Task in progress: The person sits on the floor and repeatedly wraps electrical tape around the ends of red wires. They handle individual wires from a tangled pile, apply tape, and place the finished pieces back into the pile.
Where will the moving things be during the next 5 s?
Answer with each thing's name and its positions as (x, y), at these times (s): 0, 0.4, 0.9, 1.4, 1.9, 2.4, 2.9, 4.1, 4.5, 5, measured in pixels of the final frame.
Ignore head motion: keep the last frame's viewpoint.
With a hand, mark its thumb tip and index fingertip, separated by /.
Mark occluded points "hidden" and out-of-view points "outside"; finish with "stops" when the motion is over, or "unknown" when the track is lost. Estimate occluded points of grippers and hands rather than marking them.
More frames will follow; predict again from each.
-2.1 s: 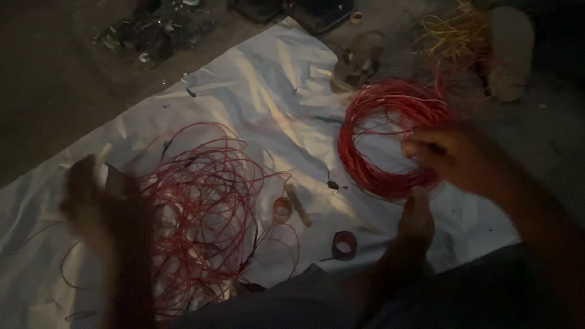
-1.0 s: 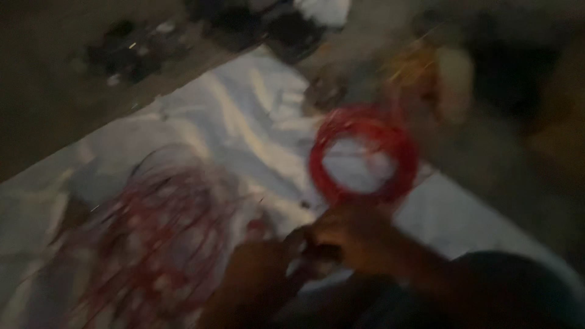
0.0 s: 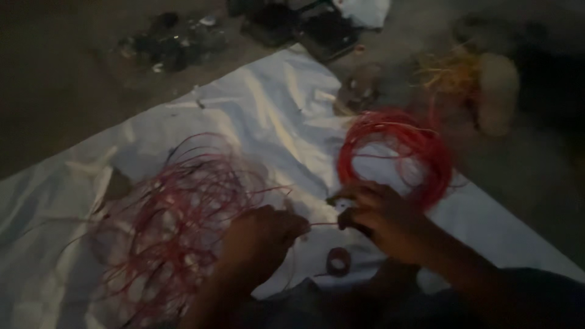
red wire strand: (322, 224) (328, 216) (329, 214) (334, 238) (335, 223) (339, 234) (336, 235) (344, 222) (336, 217) (330, 216)
left hand: (294, 231)/(300, 229) (329, 244)/(322, 200) (331, 230)/(324, 198) (335, 248)/(331, 234) (328, 232)/(324, 228) (326, 240)/(326, 232) (325, 238)/(328, 235) (329, 229)/(329, 221) (329, 223)/(332, 207) (316, 228)/(317, 217)
right hand: (350, 227)/(337, 222) (348, 226)/(338, 206) (336, 228)/(330, 209) (343, 246)/(337, 228) (355, 230)/(339, 218) (355, 232)/(343, 204) (351, 241)/(341, 224) (351, 221)/(353, 226) (328, 230)/(324, 187) (345, 234)/(334, 209)

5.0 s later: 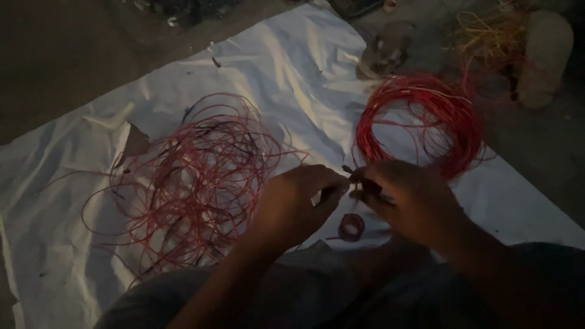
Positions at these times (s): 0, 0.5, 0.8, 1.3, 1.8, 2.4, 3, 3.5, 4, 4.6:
blue electrical tape roll: (351, 228) (351, 228) (351, 228) (351, 228) (351, 228) (351, 228) (351, 228) (351, 228) (343, 219) (333, 210)
red wire strand: (353, 182) (347, 183) (348, 186) (342, 194) (356, 204) (341, 199) (340, 196) (301, 146) (293, 158) (296, 160)
left hand: (338, 193)/(340, 182) (342, 193)/(335, 188) (343, 198)/(335, 191) (335, 200)/(329, 194) (345, 205)/(342, 200) (332, 206)/(330, 204) (329, 203)/(322, 200) (294, 162)/(287, 148) (288, 169)/(289, 171) (287, 167)/(290, 164)
right hand: (367, 201)/(356, 176) (363, 200)/(349, 171) (367, 205)/(350, 183) (357, 208)/(346, 160) (367, 188)/(359, 156) (364, 192)/(357, 168) (356, 192)/(353, 174) (353, 194)/(352, 184) (342, 252)/(340, 242) (335, 211)/(332, 211)

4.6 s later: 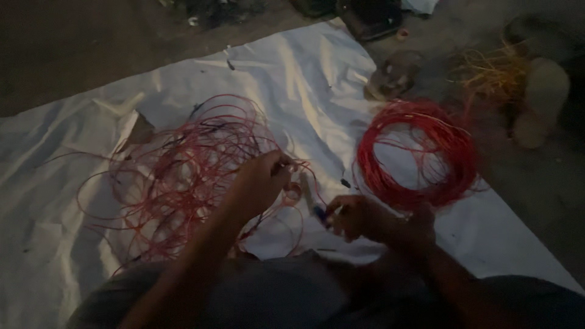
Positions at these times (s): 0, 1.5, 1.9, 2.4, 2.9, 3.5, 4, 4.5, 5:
blue electrical tape roll: (327, 217) (339, 205) (329, 186) (342, 193) (340, 200) (369, 251) (347, 219) (349, 204) (357, 218)
red wire strand: (298, 164) (313, 168) (321, 181) (324, 178) (327, 184) (383, 237) (341, 197) (356, 198) (345, 201)
left hand: (288, 169)/(291, 166) (308, 175)/(305, 168) (326, 196)/(322, 170) (319, 181)/(321, 180) (317, 190)/(317, 185) (356, 251)/(361, 240) (334, 201)/(333, 201) (338, 210)/(345, 194) (339, 207)/(345, 213)
right hand: (329, 218)/(326, 219) (332, 212)/(325, 211) (350, 197)/(339, 193) (368, 184)/(357, 197) (354, 214)/(343, 202) (383, 163)/(373, 176) (357, 214)/(346, 186) (371, 199)/(354, 182) (356, 221)/(352, 187)

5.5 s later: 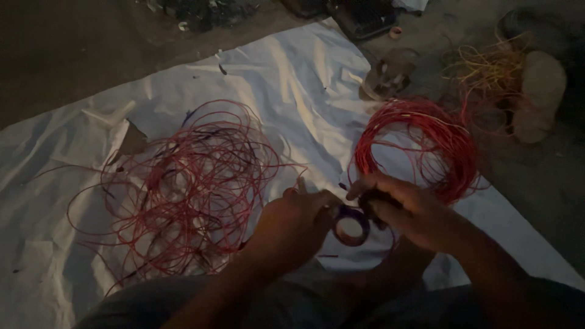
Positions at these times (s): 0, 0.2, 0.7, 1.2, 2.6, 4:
blue electrical tape roll: (350, 227) (347, 226) (355, 234) (381, 194) (334, 226) (357, 225)
red wire strand: (344, 204) (339, 201) (354, 220) (359, 207) (334, 207) (347, 207)
left hand: (329, 224)/(332, 212) (330, 209)/(334, 204) (340, 233)/(338, 216) (341, 223)/(346, 213) (327, 207)/(328, 213) (337, 212)/(327, 204)
right hand: (371, 204)/(352, 196) (370, 226)/(349, 196) (367, 210)/(363, 211) (386, 196)/(365, 181) (357, 226)/(344, 202) (368, 212)/(356, 198)

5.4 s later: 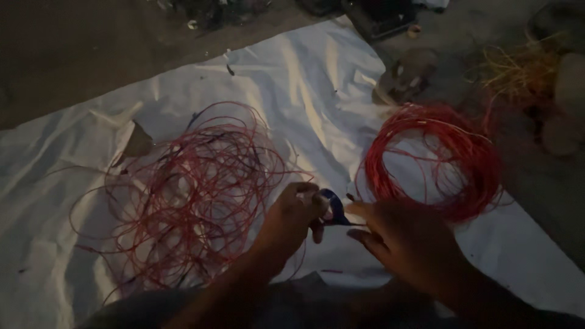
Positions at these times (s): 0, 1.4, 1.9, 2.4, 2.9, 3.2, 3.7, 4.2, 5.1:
blue electrical tape roll: (329, 207) (328, 199) (327, 214) (353, 242) (326, 217) (352, 251) (325, 216) (336, 221) (328, 216)
red wire strand: (349, 224) (348, 218) (347, 228) (347, 223) (344, 234) (356, 228) (344, 223) (357, 235) (348, 233)
left hand: (324, 200)/(323, 184) (323, 204)/(326, 200) (324, 216)/(332, 210) (330, 235)/(337, 211) (321, 212)/(316, 200) (337, 254)/(351, 225) (325, 216)/(316, 190) (331, 221)/(332, 210) (326, 212)/(324, 195)
right hand: (359, 232)/(352, 205) (357, 238)/(358, 213) (364, 238)/(358, 233) (375, 234)/(366, 224) (357, 250)/(350, 220) (374, 248)/(364, 237) (358, 241)/(350, 215) (359, 248)/(353, 233) (357, 249)/(348, 223)

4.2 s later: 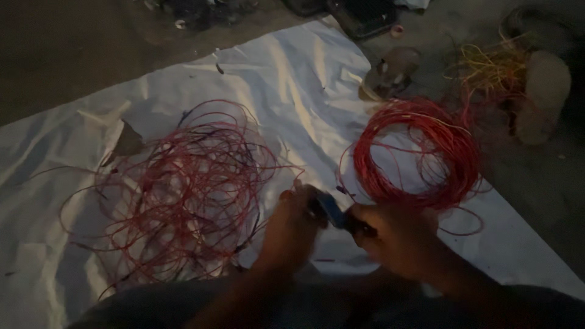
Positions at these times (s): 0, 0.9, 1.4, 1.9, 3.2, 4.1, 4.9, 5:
blue electrical tape roll: (328, 209) (321, 207) (338, 220) (341, 226) hidden hidden (330, 225) (330, 225)
red wire strand: (348, 222) (340, 221) (341, 199) (327, 209) (356, 215) (357, 218) (398, 148) (396, 139)
left hand: (324, 210)/(324, 199) (318, 203)/(316, 186) (325, 210)/(321, 211) (323, 220)/(316, 216) (339, 236)/(340, 227) (347, 229)/(341, 227) (346, 215)/(341, 206) (347, 214)/(341, 203)
right hand: (351, 235)/(345, 221) (349, 236)/(340, 211) (350, 229)/(355, 221) (342, 239)/(332, 207) (347, 258)/(352, 240) (383, 209)/(387, 198) (425, 147)/(428, 145) (418, 147)/(422, 144)

